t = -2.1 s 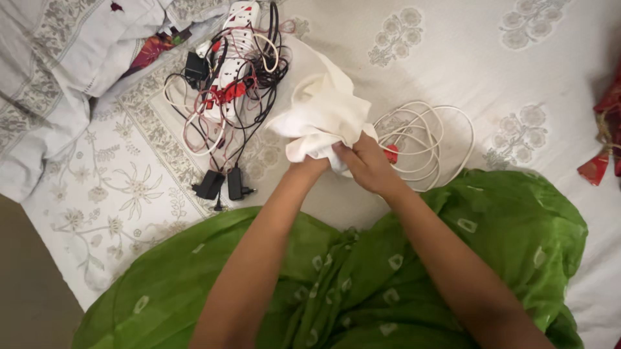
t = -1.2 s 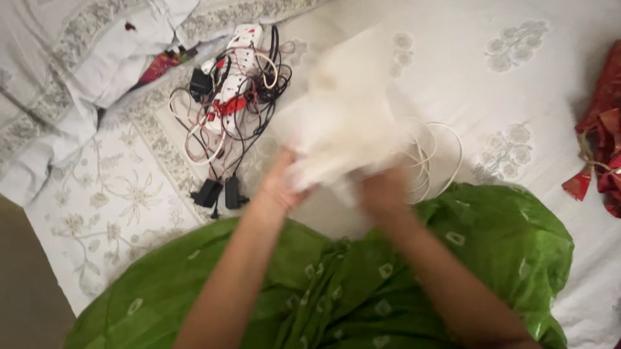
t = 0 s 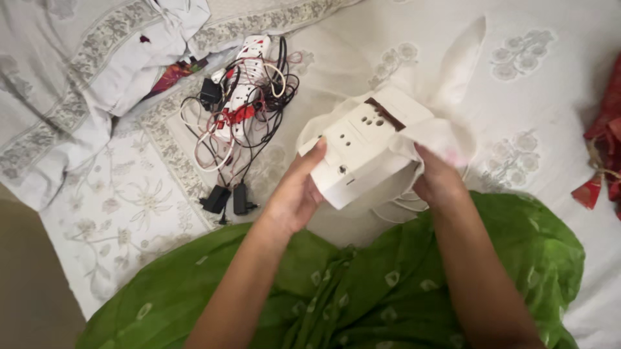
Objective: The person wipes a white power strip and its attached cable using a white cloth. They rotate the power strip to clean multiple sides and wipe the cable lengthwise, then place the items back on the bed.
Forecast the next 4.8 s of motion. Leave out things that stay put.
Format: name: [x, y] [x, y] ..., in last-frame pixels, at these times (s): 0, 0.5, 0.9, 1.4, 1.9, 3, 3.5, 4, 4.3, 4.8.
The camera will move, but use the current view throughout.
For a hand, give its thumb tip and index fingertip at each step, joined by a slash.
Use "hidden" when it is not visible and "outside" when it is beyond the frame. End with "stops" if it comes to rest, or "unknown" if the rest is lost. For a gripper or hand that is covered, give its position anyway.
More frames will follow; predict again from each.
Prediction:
white cloth: [427, 136] [423, 129] [394, 130] [336, 163] [373, 156] [391, 156] [374, 177] [342, 181] [352, 179] [352, 180]
white box-shaped power strip with cable: [361, 143] [344, 124] [348, 140] [332, 133] [333, 133] [331, 151] [332, 158] [329, 172] [327, 165] [322, 166]
left hand: [319, 143]/[332, 137] [319, 136]/[332, 134] [356, 149]/[333, 137] [322, 146]/[356, 141] [324, 141]/[356, 134] [323, 160]/[311, 141] [322, 187]/[298, 147] [321, 186]/[301, 154] [320, 189]/[302, 154] [314, 193]/[296, 153]
right hand: [417, 141]/[405, 130] [411, 138]/[415, 113] [390, 153]/[384, 136] [323, 194]/[325, 154] [388, 152]/[388, 129] [435, 134]/[426, 114] [388, 137]/[393, 119] [317, 172]/[314, 146] [327, 159]/[336, 134] [346, 161]/[344, 136]

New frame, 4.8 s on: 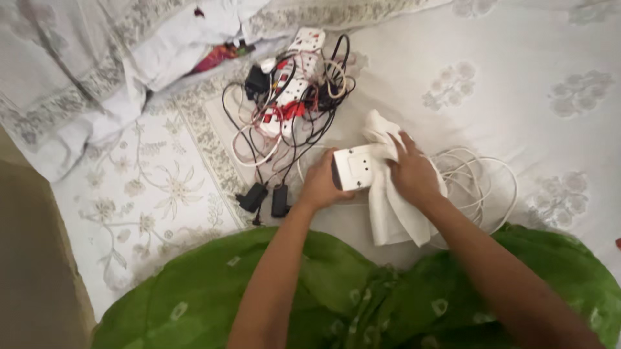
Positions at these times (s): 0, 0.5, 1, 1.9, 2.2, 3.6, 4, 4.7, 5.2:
white cloth: [396, 186] [431, 157] [418, 169] [443, 156] [401, 169] [394, 152] [392, 158] [408, 143] [470, 159]
white box-shaped power strip with cable: [365, 167] [384, 157] [399, 157] [399, 156] [375, 154] hidden hidden hidden hidden
left hand: [353, 195]/[337, 149] [380, 179]/[361, 134] [400, 179]/[391, 130] [391, 182]/[386, 127] [372, 162]/[371, 118] [377, 171]/[397, 142] [374, 173]/[379, 145] [395, 184]/[401, 145] [423, 168]/[384, 114]
right hand: [391, 164]/[393, 137] [448, 147]/[440, 143] [403, 155]/[400, 143] [442, 143]/[452, 121] [391, 158]/[385, 146] [397, 166]/[386, 153] [381, 181]/[373, 164] [397, 157]/[398, 144] [491, 128]/[483, 122]

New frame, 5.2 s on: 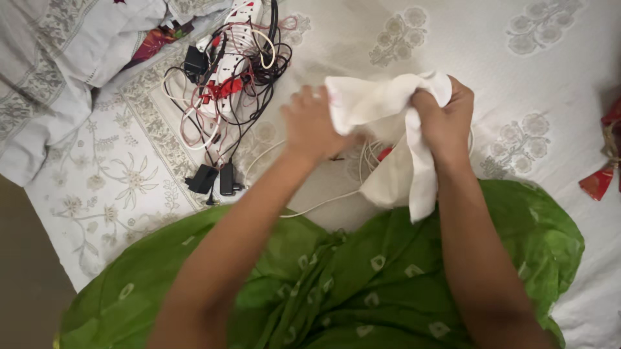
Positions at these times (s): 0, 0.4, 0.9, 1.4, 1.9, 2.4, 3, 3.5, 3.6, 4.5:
white cloth: [403, 126] [342, 144] [364, 142] [361, 160] [346, 141] [351, 141] [335, 141] [346, 142] [345, 142] [356, 142]
white box-shaped power strip with cable: hidden hidden [346, 127] [346, 129] [328, 137] [329, 131] hidden hidden hidden [334, 132]
left hand: [363, 140]/[320, 87] [329, 133]/[336, 107] [336, 140]/[325, 117] [351, 142]/[333, 122] [330, 148]/[321, 123] [331, 147]/[321, 123] [324, 137]/[321, 120] [333, 135]/[326, 117] [333, 138]/[330, 116] [339, 148]/[325, 124]
right hand: [420, 92]/[411, 87] [336, 133]/[342, 110] [369, 107]/[383, 101] [374, 119]/[385, 103] [334, 141]/[329, 124] [352, 131]/[350, 114] [322, 147]/[316, 131] [334, 140]/[333, 120] [331, 142]/[326, 127] [360, 117]/[366, 103]

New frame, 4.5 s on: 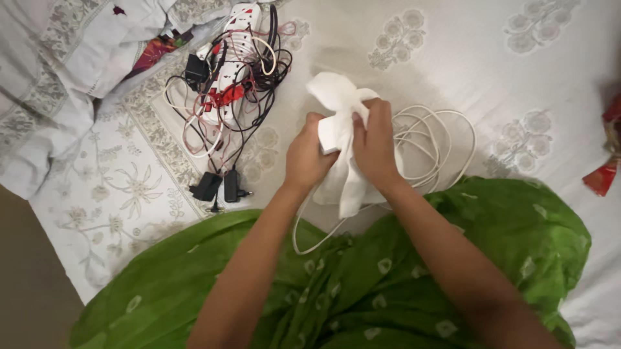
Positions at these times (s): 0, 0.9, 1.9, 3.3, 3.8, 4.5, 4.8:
white cloth: [353, 143] [366, 154] [330, 170] [345, 152] [348, 153] [344, 169] [366, 157]
white box-shaped power strip with cable: [332, 134] [339, 135] hidden [313, 151] [314, 147] [336, 131] [331, 133]
left hand: [337, 150]/[323, 126] [348, 148]/[328, 124] [321, 150]/[319, 135] [316, 163]/[299, 145] [318, 160]/[299, 145] [314, 164]/[315, 143] [329, 154]/[309, 128]
right hand: [356, 118]/[362, 105] [376, 110]/[372, 104] [327, 154]/[324, 139] [324, 156]/[321, 141] [332, 145]/[328, 135] [320, 168]/[316, 159] [358, 133]/[359, 117]

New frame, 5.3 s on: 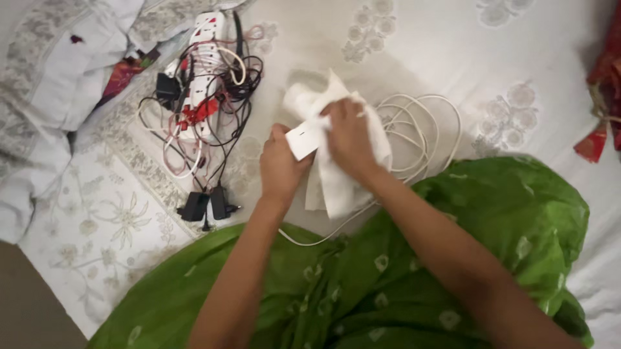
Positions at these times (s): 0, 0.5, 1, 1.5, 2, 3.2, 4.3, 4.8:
white cloth: [342, 147] [333, 147] [327, 147] [336, 146] [363, 127] [325, 153] [394, 84] [318, 165]
white box-shaped power strip with cable: [310, 138] [296, 139] [294, 144] [297, 148] [300, 144] [297, 153] [268, 129] [142, 92]
left hand: [311, 152]/[289, 137] [309, 151]/[289, 135] [307, 156]/[290, 137] [312, 162]/[289, 148] [305, 142]/[278, 137] [274, 145]/[280, 155] [259, 131]/[266, 137] [292, 108]/[241, 91]
right hand: [331, 127]/[325, 110] [320, 135]/[314, 119] [315, 138]/[308, 121] [317, 137]/[313, 122] [376, 90]/[386, 80] [313, 153]/[306, 128] [417, 78]/[432, 49] [304, 140]/[300, 125]

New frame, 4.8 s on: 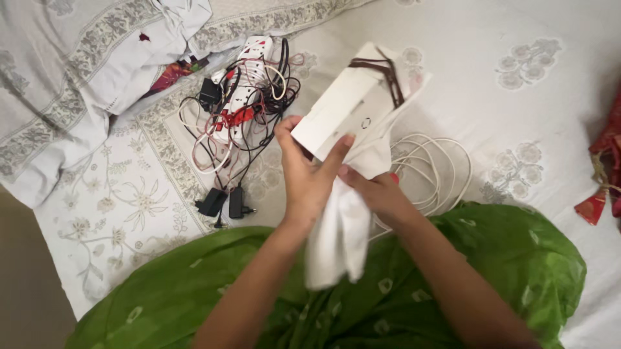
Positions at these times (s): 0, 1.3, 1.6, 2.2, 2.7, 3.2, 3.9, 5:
white cloth: [351, 194] [380, 181] [382, 180] [449, 159] [424, 157] [416, 162] [395, 156] [440, 134]
white box-shaped power strip with cable: [347, 105] [312, 170] [323, 177] stops
left hand: [347, 140]/[303, 120] [303, 170]/[295, 155] [349, 142]/[353, 147] [265, 137]/[274, 159] [399, 127]/[372, 80] [354, 109]/[337, 131] [339, 133]/[339, 112] [244, 114]/[242, 91]
right hand: [344, 169]/[338, 157] [376, 140]/[369, 136] [384, 138]/[378, 135] [461, 110]/[436, 110] [420, 128]/[413, 115] [426, 117]/[403, 116] [398, 129]/[392, 115] [451, 107]/[438, 100]

